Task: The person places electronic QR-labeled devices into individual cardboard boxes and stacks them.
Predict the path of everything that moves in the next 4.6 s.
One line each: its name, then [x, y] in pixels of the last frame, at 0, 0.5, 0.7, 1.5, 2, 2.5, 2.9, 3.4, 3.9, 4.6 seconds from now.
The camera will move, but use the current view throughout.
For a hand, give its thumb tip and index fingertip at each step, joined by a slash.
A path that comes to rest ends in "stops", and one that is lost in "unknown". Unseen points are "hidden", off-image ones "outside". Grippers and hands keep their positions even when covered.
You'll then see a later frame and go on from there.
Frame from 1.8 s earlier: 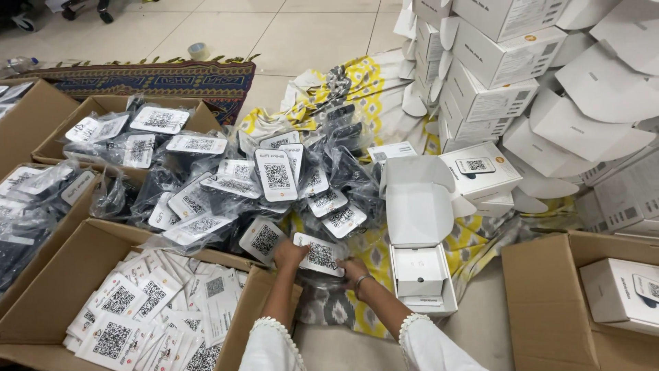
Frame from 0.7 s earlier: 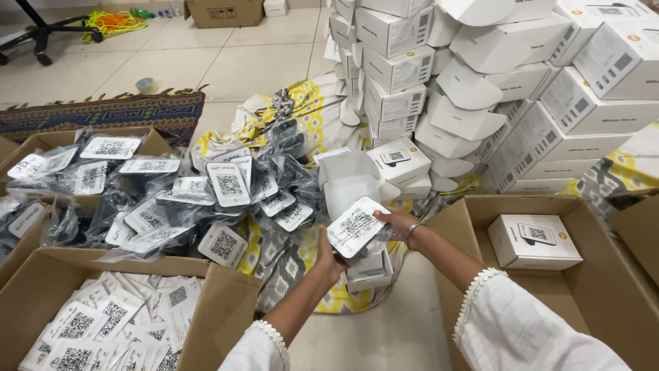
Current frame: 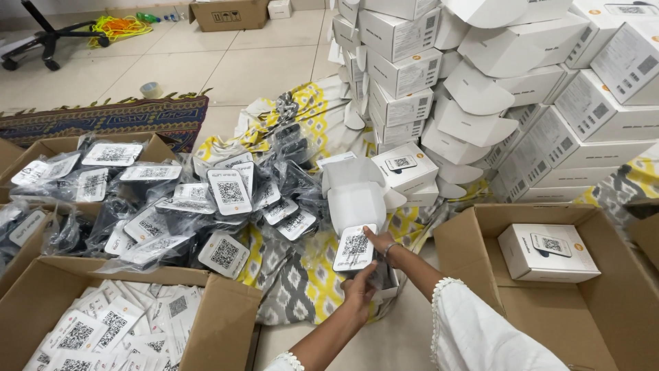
QR-labeled device in plastic bag: [355, 248] [360, 247] [360, 246] [366, 263] [366, 263] [364, 271] stops
left hand: [373, 265]/[359, 273] [371, 287]/[359, 272] [353, 280]/[342, 269] [359, 285]/[349, 278] [355, 288]/[351, 247] [301, 267]/[307, 250] [114, 333]/[104, 330] [156, 311]/[130, 308] [170, 323]/[166, 323] [168, 318]/[115, 320]
right hand: [363, 227]/[367, 241] [375, 279]/[379, 223] [378, 271]/[381, 228] [392, 293]/[384, 259] [385, 290]/[377, 242] [336, 262]/[334, 263] [179, 338]/[180, 330] [182, 342]/[186, 333] [179, 339]/[186, 333] [173, 341]/[178, 337]

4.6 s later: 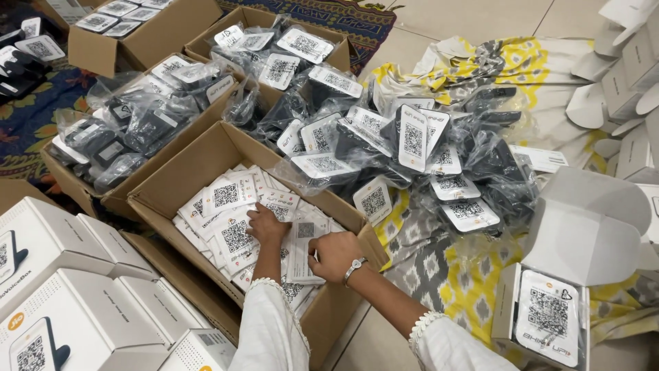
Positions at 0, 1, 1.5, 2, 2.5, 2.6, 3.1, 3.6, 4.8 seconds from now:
white cardboard product box: [545, 316] [545, 316] [545, 316] [545, 316] [545, 316] [545, 316] [535, 293] [549, 300] [551, 299]
white QR code card: [280, 209] [292, 209] [302, 128] [519, 262] [510, 283] [511, 283] [510, 285] [513, 287] [514, 307]
left hand: [292, 225]/[254, 203] [305, 226]/[272, 204] [291, 139]/[289, 138] [491, 250]/[494, 244] [485, 263]/[486, 256] [490, 269]/[490, 257] [484, 205]/[480, 218] [494, 209]/[502, 221] [524, 243]/[500, 237]
right hand: [312, 258]/[314, 256] [314, 253]/[315, 252] [340, 191]/[361, 166] [527, 279]/[551, 229] [520, 303]/[539, 264] [521, 303]/[538, 263] [533, 299]/[512, 271] [546, 311]/[530, 295] [599, 268]/[558, 277]

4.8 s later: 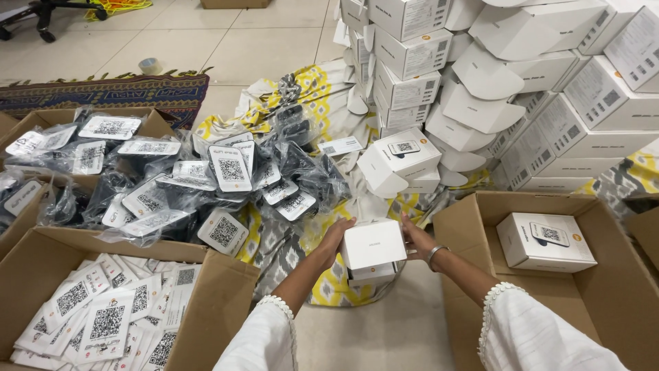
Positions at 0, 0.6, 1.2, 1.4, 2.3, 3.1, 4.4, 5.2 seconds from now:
white cardboard product box: [373, 254] [372, 273] [367, 248] [367, 239] [361, 233] [361, 232] [365, 233] [365, 239]
left hand: [354, 218]/[346, 221] [357, 265]/[353, 270] [344, 208]/[349, 216] [345, 201]/[348, 208] [340, 190]/[342, 209] [340, 186]/[344, 205] [340, 191]/[338, 199] [340, 238]/[344, 214]
right hand: [403, 213]/[394, 231] [382, 271]/[392, 261] [384, 213]/[382, 227] [383, 205]/[383, 219] [383, 226]/[370, 207] [375, 227]/[363, 210] [398, 182]/[397, 182] [377, 234]/[386, 217]

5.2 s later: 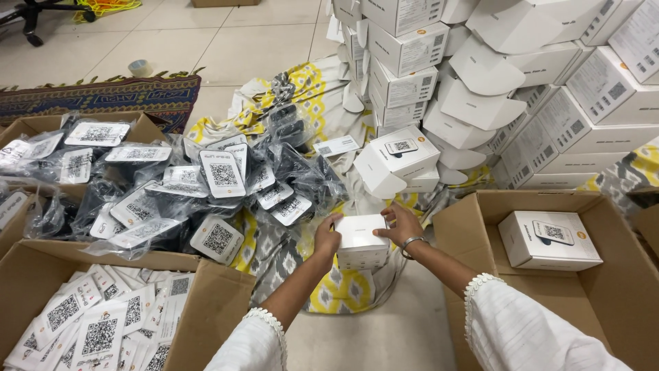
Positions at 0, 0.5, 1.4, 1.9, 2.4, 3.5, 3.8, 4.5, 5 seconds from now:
white cardboard product box: [362, 240] [364, 251] [554, 254] [529, 246] [518, 241] [509, 228] [510, 224] [511, 230] [511, 230]
left hand: [337, 239]/[341, 214] [354, 260]/[336, 230] [548, 298]/[578, 244] [504, 276]/[534, 247] [497, 278]/[514, 245] [526, 303]/[517, 304] [532, 303]/[520, 306] [426, 196]/[426, 184] [396, 155]/[375, 139]
right hand: [375, 233]/[384, 216] [376, 248]/[391, 218] [557, 301]/[571, 255] [530, 293]/[551, 253] [519, 281]/[528, 225] [497, 263]/[486, 211] [496, 263]/[485, 210] [448, 188]/[454, 186] [415, 168]/[422, 183]

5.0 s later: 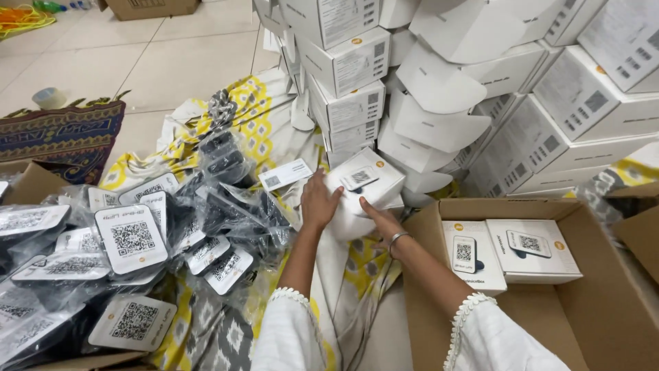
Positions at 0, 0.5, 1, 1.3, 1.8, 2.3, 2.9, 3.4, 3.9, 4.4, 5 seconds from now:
white cardboard product box: [362, 185] [322, 315] [320, 316] [307, 348] [309, 330] [301, 326] [296, 335] stops
QR-labeled device in plastic bag: [228, 269] [228, 269] [228, 269] [228, 269] [228, 269] [228, 269] [250, 261] [224, 288] [252, 317] [316, 292] [312, 303]
left hand: [343, 188]/[319, 170] [312, 319]/[286, 312] [313, 339]/[310, 306] [291, 286]/[287, 287] [268, 237]/[272, 241] [199, 241]/[200, 234] [263, 265]/[272, 271] [224, 300]/[213, 302] [228, 283]/[238, 280] [317, 288]/[322, 287] [293, 317]/[290, 310]
right hand: [362, 203]/[375, 213] [334, 314]/[344, 295] [386, 270]/[370, 297] outside/[331, 357] [328, 360]/[321, 331] [322, 363]/[316, 331] [260, 274]/[277, 254] [243, 314]/[251, 301] outside/[254, 322] [325, 321]/[326, 284] [342, 334]/[328, 302]

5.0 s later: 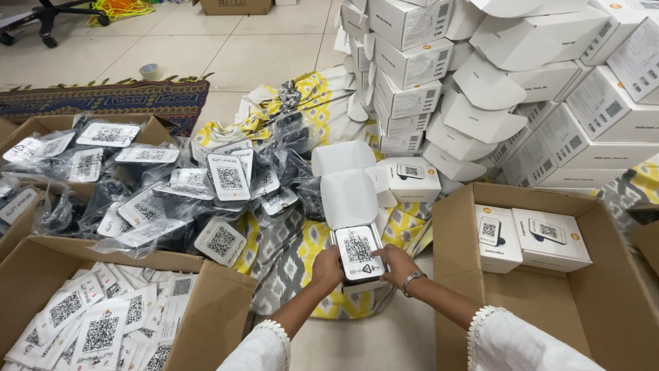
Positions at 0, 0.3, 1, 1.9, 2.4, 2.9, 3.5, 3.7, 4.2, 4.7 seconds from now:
white cardboard product box: [360, 261] [362, 264] [360, 261] [360, 261] [360, 261] [356, 258] [352, 257] stops
white QR code card: [99, 336] [99, 336] [99, 336] [139, 277] [333, 246] [353, 255] [351, 254] [351, 256] [351, 256] hidden
left hand: [340, 263]/[339, 258] [338, 263]/[340, 260] [121, 278]/[119, 282] [140, 270]/[134, 267] [313, 230]/[315, 227] [330, 240]/[325, 234] [314, 207]/[328, 213] [313, 208]/[326, 211] [317, 211]/[332, 222] [338, 240]/[322, 232]
right hand: [382, 281]/[372, 254] [392, 276]/[376, 266] [184, 312]/[175, 301] [177, 312]/[175, 268] [348, 232]/[347, 204] [357, 275]/[350, 246] [360, 267]/[362, 248] [396, 225]/[393, 223] [385, 213]/[378, 219] [373, 216]/[376, 229]

